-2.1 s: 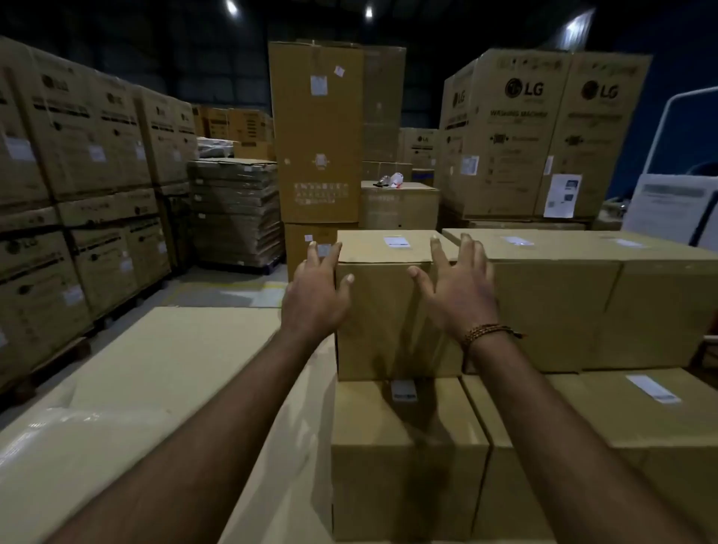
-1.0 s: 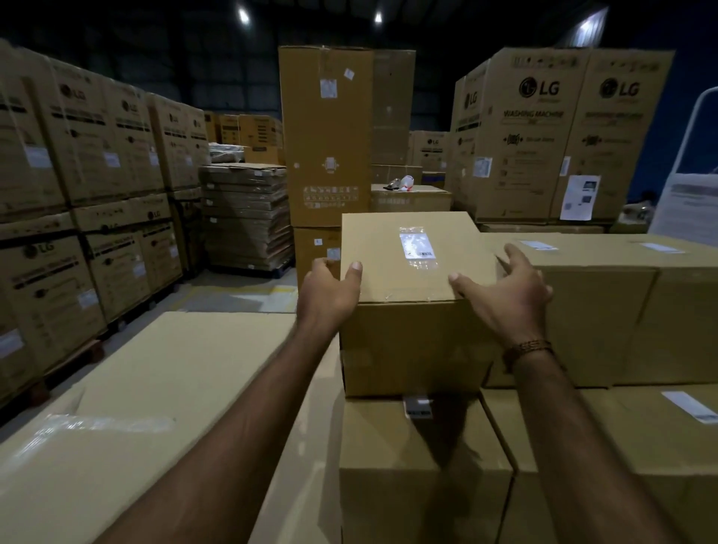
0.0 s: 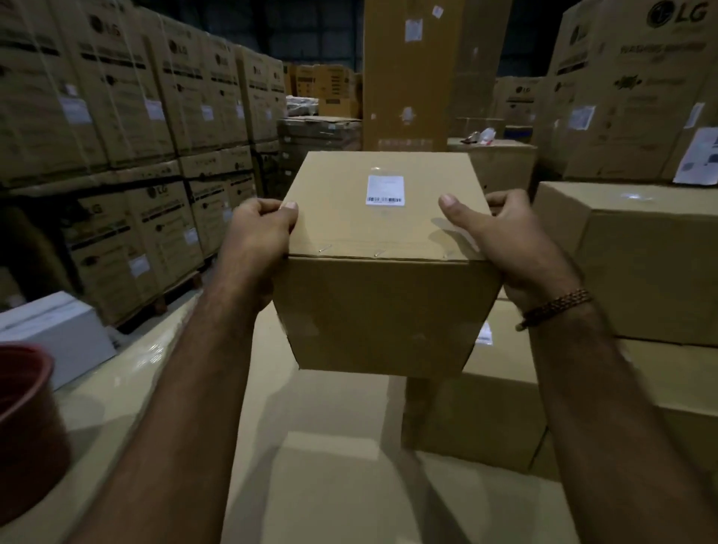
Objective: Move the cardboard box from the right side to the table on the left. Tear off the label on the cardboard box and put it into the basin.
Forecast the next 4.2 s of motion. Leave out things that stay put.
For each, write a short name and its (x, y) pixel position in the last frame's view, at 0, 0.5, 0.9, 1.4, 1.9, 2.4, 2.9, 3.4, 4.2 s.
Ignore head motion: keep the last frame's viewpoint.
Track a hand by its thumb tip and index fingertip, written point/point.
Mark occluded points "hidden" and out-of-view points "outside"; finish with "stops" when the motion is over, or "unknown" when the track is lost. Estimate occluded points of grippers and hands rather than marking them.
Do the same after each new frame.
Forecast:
brown cardboard box: (385, 262) (244, 362) (231, 458) (248, 495) (255, 493) stops
white barcode label with clear tape: (385, 191) (254, 287) (246, 387) (265, 430) (274, 430) stops
left hand: (289, 200)/(291, 205) (177, 291)/(188, 289) (171, 377)/(175, 367) (194, 425)/(196, 411) (227, 398)/(233, 384) (222, 402)/(238, 376) (244, 399)/(237, 376) (269, 428)/(237, 372) (269, 429)/(237, 372)
right hand: (446, 193)/(479, 192) (319, 296)/(370, 262) (305, 414)/(322, 390) (318, 457)/(336, 425) (326, 470)/(354, 440) (310, 407)/(307, 398) (302, 396)/(303, 401) (307, 396)/(304, 402) (288, 405)/(299, 396)

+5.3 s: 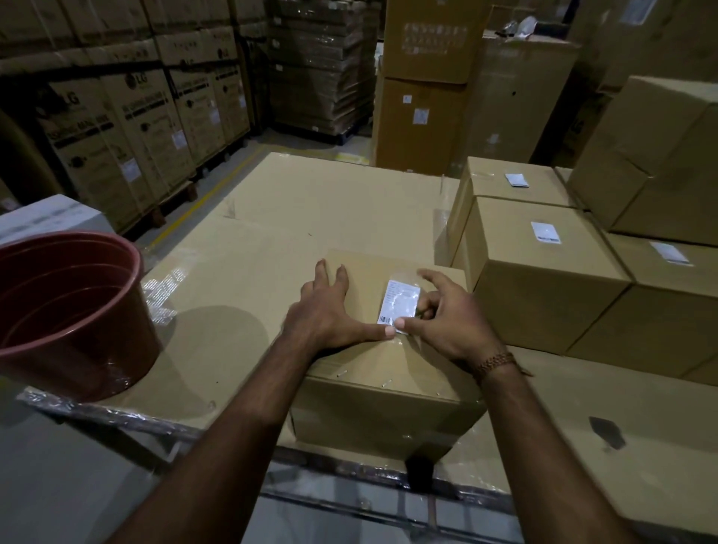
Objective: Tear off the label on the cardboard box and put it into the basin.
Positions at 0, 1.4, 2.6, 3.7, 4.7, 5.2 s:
white barcode label with clear tape: (398, 304) (400, 302) (399, 301) (392, 292) (272, 270) (117, 267)
left hand: (396, 331)/(340, 262) (386, 333)/(342, 263) (357, 308)/(341, 267) (371, 302)/(368, 307) (152, 262)/(162, 266) outside
right hand: (398, 325)/(419, 271) (400, 326)/(405, 322) (396, 328)/(407, 327) (380, 322)/(376, 306) (276, 272)/(259, 269) (111, 266)/(118, 265)

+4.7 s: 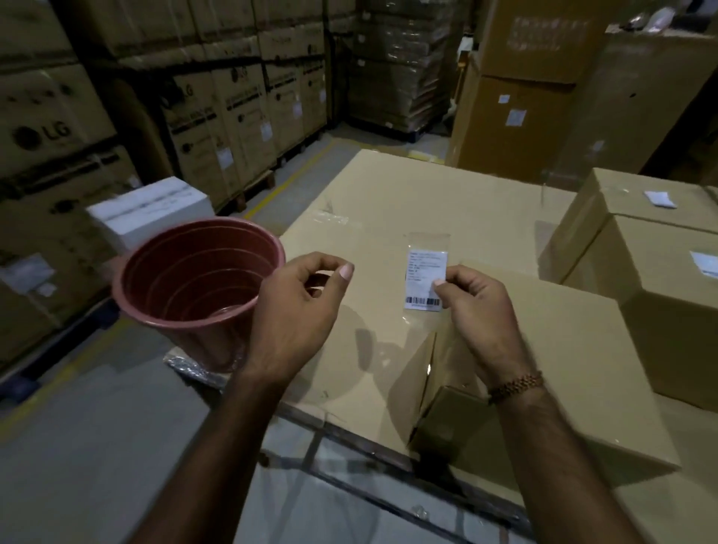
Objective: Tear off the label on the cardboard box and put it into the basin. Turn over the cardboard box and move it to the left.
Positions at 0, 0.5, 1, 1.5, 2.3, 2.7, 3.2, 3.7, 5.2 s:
brown cardboard box: (538, 376) (538, 376) (538, 376) (538, 376) (538, 376) (538, 376) (538, 376) (538, 376) (517, 368)
white barcode label with clear tape: (425, 279) (290, 260) (215, 270) (219, 298) (239, 329) (238, 337) (239, 337) (239, 337) hidden
left hand: (345, 264)/(348, 268) (161, 239)/(155, 220) (114, 241)/(105, 219) (115, 249)/(111, 229) (134, 249)/(133, 230) (131, 253)/(136, 237) (127, 249)/(135, 235) (165, 222)/(174, 210) (462, 326)/(472, 312)
right hand: (438, 283)/(424, 279) (291, 260)/(297, 260) (200, 262)/(206, 266) (203, 290)/(206, 287) (223, 317)/(228, 311) (230, 317)/(241, 309) (215, 312)/(231, 306) (229, 253)/(234, 250) (450, 380)/(494, 318)

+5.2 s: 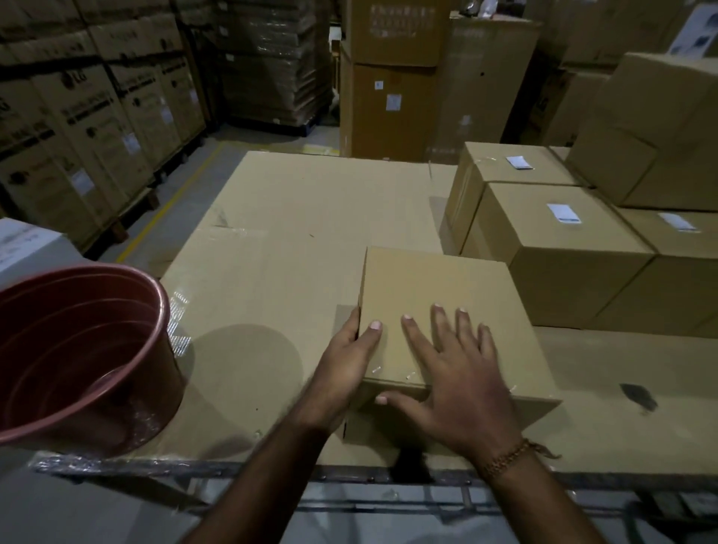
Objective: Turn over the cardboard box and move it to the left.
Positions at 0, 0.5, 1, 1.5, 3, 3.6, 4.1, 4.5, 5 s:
brown cardboard box: (440, 342) (410, 335) (413, 313) (386, 297) (320, 267) (275, 219) (259, 195) (254, 187) (252, 187)
left hand: (378, 326)/(385, 308) (343, 302)/(345, 300) (374, 270)/(368, 242) (413, 315)/(389, 257) (250, 262)/(252, 239) (188, 188)/(193, 185) (178, 156)/(192, 154) (169, 153)/(187, 136) (167, 157)/(183, 135)
right hand: (376, 388)/(406, 309) (335, 363)/(369, 295) (378, 323)/(400, 279) (444, 324)/(472, 260) (357, 252)/(379, 227) (279, 208)/(300, 178) (269, 175)/(283, 148) (262, 163)/(276, 139) (259, 162)/(272, 138)

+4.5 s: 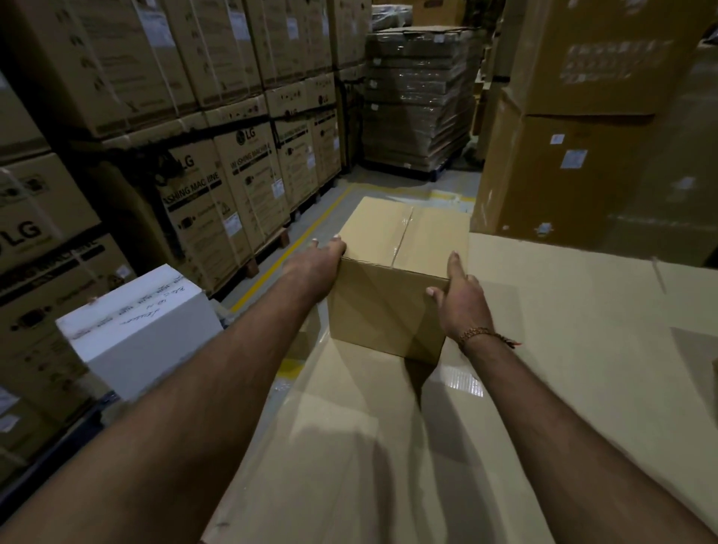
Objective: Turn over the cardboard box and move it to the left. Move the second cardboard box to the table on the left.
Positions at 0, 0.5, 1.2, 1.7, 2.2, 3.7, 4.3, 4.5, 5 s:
brown cardboard box: (397, 278) (394, 275) (387, 277) (377, 265) stops
left hand: (314, 264)/(339, 240) (311, 267)/(334, 235) (311, 268)/(331, 229) (357, 263)/(358, 231) (622, 401)/(604, 345) unknown
right hand: (433, 286)/(458, 251) (428, 283)/(452, 248) (418, 287)/(446, 250) (443, 295)/(471, 289) (703, 489)/(717, 450) unknown

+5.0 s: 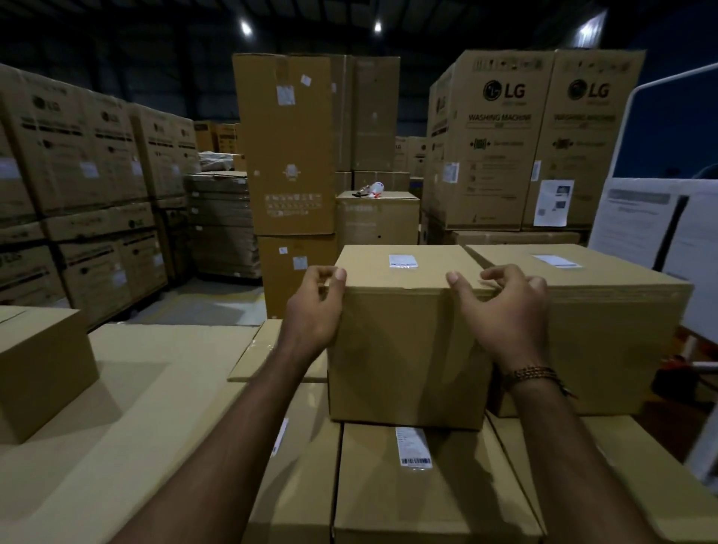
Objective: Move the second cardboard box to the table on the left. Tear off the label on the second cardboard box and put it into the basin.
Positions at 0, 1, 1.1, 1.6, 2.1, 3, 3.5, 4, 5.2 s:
brown cardboard box: (411, 337) (313, 334) (275, 340) outside outside outside outside stops
left hand: (341, 267)/(337, 268) (169, 256)/(162, 247) (80, 260)/(82, 244) outside unknown
right hand: (453, 273)/(481, 276) (305, 262)/(377, 228) (242, 270)/(329, 235) outside unknown

